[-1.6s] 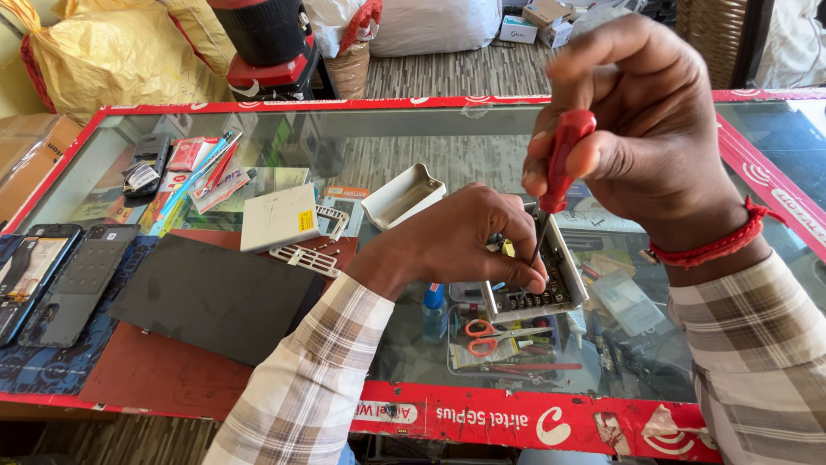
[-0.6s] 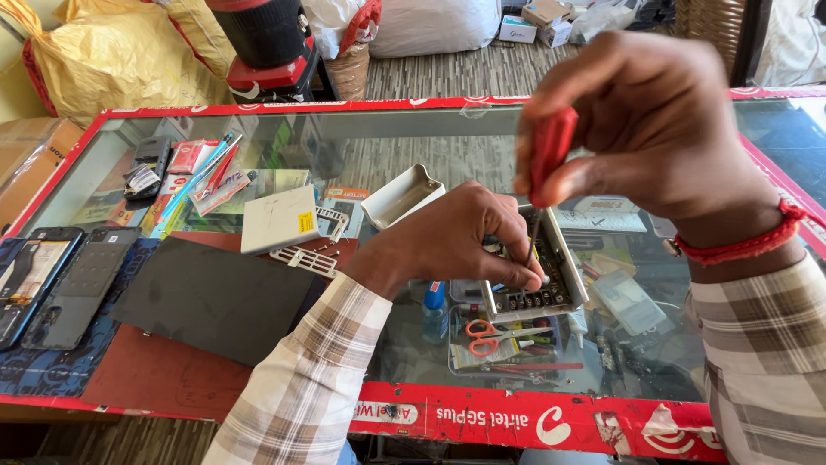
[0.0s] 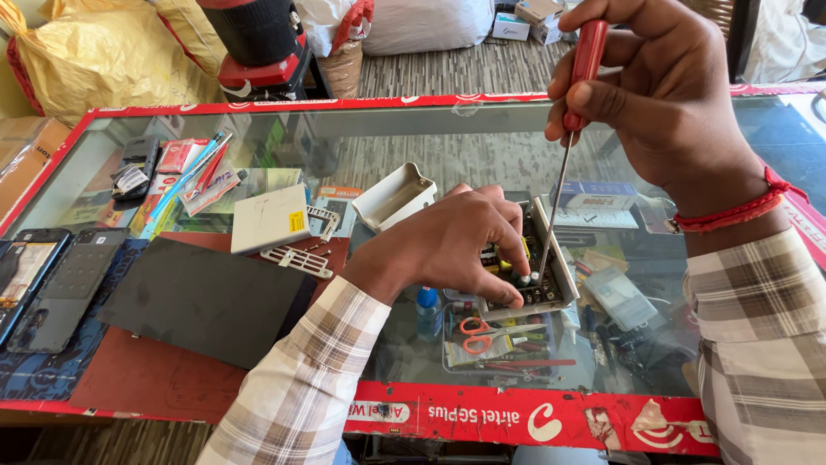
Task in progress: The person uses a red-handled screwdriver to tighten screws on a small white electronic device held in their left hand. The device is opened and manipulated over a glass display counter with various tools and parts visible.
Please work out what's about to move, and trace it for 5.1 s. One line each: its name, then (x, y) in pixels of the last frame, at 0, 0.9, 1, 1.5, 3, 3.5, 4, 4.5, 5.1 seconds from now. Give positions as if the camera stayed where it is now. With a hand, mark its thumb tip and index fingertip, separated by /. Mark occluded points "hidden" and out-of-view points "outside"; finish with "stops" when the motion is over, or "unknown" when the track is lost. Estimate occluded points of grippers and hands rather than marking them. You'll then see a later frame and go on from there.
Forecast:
red-handled screwdriver: (572, 136) (556, 150) (555, 152) (556, 152) (658, 95) (685, 111) (574, 141) stops
left hand: (514, 313)/(518, 281) (515, 311)/(519, 282) (515, 311)/(520, 281) (518, 311)/(520, 282) (531, 342)/(541, 330) (545, 319)/(549, 310) (495, 169)/(486, 162) (502, 170)/(495, 160) (500, 174)/(497, 163)
right hand: (573, 90)/(572, 26) (549, 117)/(548, 64) (548, 121)/(548, 67) (541, 126)/(548, 64) (708, 16)/(708, 37) outside/(702, 21) (513, 169)/(518, 156) (506, 163)/(510, 152) (512, 166)/(512, 145)

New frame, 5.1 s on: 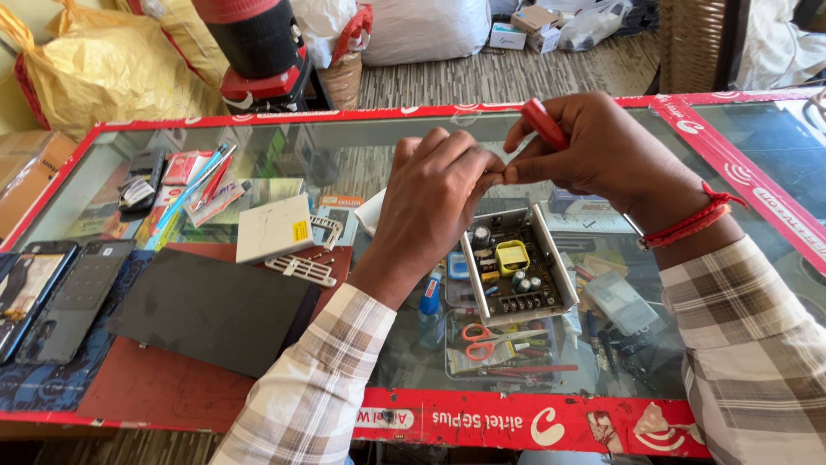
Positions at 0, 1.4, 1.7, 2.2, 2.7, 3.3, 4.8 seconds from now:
red-handled screwdriver: (568, 151) (555, 157) (553, 159) (585, 131) (561, 153) (570, 156) (593, 263)
left hand: (499, 182)/(496, 171) (505, 185)/(493, 174) (501, 183)/(495, 171) (500, 180)/(495, 171) (503, 184)/(500, 171) (513, 189)/(507, 175) (508, 193)/(502, 190)
right hand: (510, 174)/(511, 154) (507, 179)/(507, 170) (510, 181)/(505, 170) (527, 138)/(529, 128) (509, 178)/(509, 168) (518, 185)/(516, 172) (548, 302)/(546, 290)

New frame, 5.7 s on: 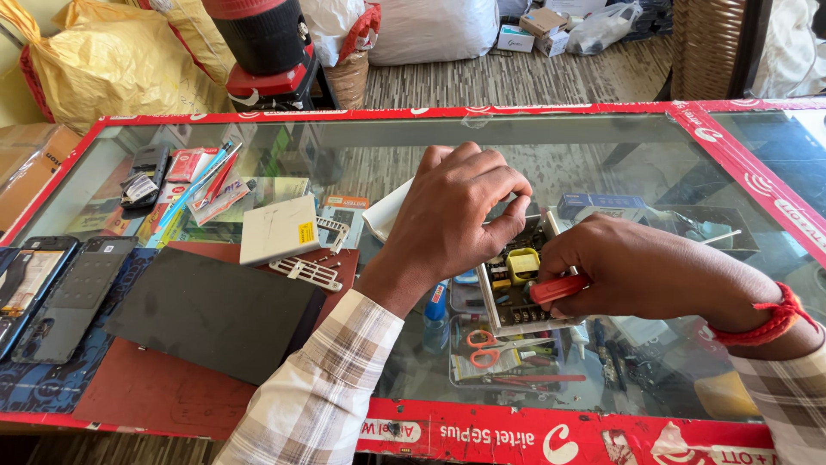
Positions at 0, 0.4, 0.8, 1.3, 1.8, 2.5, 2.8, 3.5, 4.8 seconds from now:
red-handled screwdriver: (600, 278) (602, 275) (613, 268) (633, 279) (618, 302) (629, 299) (625, 301) (619, 270) (614, 274)
left hand: (523, 202)/(519, 198) (524, 201)/(520, 199) (525, 203)/(521, 201) (532, 217)/(527, 214) stops
right hand: (550, 315)/(543, 294) (553, 307)/(565, 290) (567, 308)/(575, 292) (597, 329)/(618, 303) (571, 343)/(587, 324) (589, 332)/(600, 322) (566, 337)/(598, 327) (564, 310)/(563, 296) (564, 312)/(565, 295)

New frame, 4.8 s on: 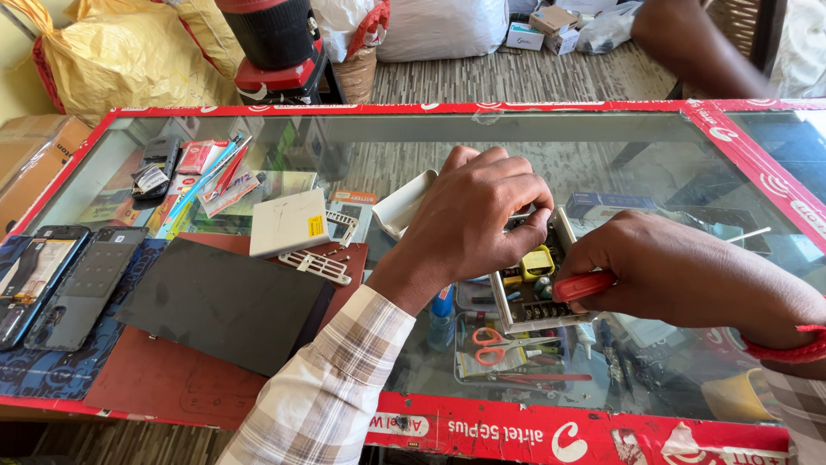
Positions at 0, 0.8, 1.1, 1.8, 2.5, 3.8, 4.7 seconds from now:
right hand: (573, 311)/(574, 293) (563, 308)/(576, 288) (558, 314)/(571, 288) (557, 311)/(577, 283) (583, 311)/(597, 292) (573, 311)/(573, 285) (568, 308)/(565, 294)

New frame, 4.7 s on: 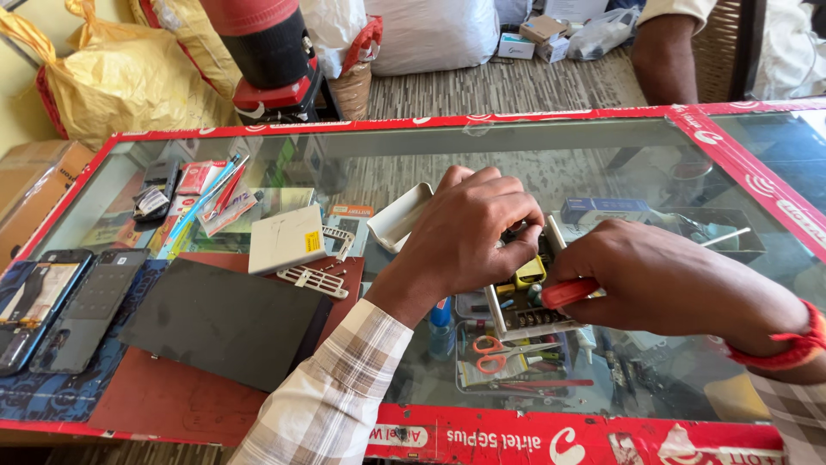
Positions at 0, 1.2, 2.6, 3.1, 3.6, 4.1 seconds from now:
red-handled screwdriver: (609, 276) (595, 270) (611, 276) (630, 232) stops
left hand: (534, 235)/(524, 232) (523, 238)/(516, 233) (538, 239)/(532, 235) (538, 259)/(538, 241) (546, 251)/(538, 241) (546, 250)/(538, 242)
right hand: (563, 314)/(559, 300) (556, 306)/(554, 292) (573, 315)/(578, 296) (558, 252)/(555, 231) (565, 238)/(568, 226) (562, 242)/(573, 231)

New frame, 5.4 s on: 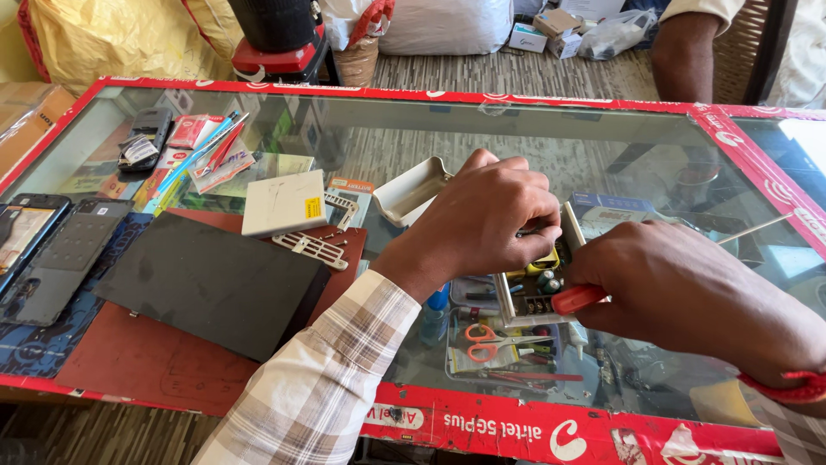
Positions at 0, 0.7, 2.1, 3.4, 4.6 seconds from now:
red-handled screwdriver: (625, 280) (629, 281) (730, 209) (708, 228) (705, 229)
left hand: (551, 239)/(533, 237) (555, 241)/(536, 239) (549, 295)/(565, 260) (527, 308)/(575, 235) (535, 312)/(577, 237)
right hand: (574, 313)/(590, 293) (566, 310)/(593, 292) outside/(810, 175) outside/(780, 213) outside/(778, 222)

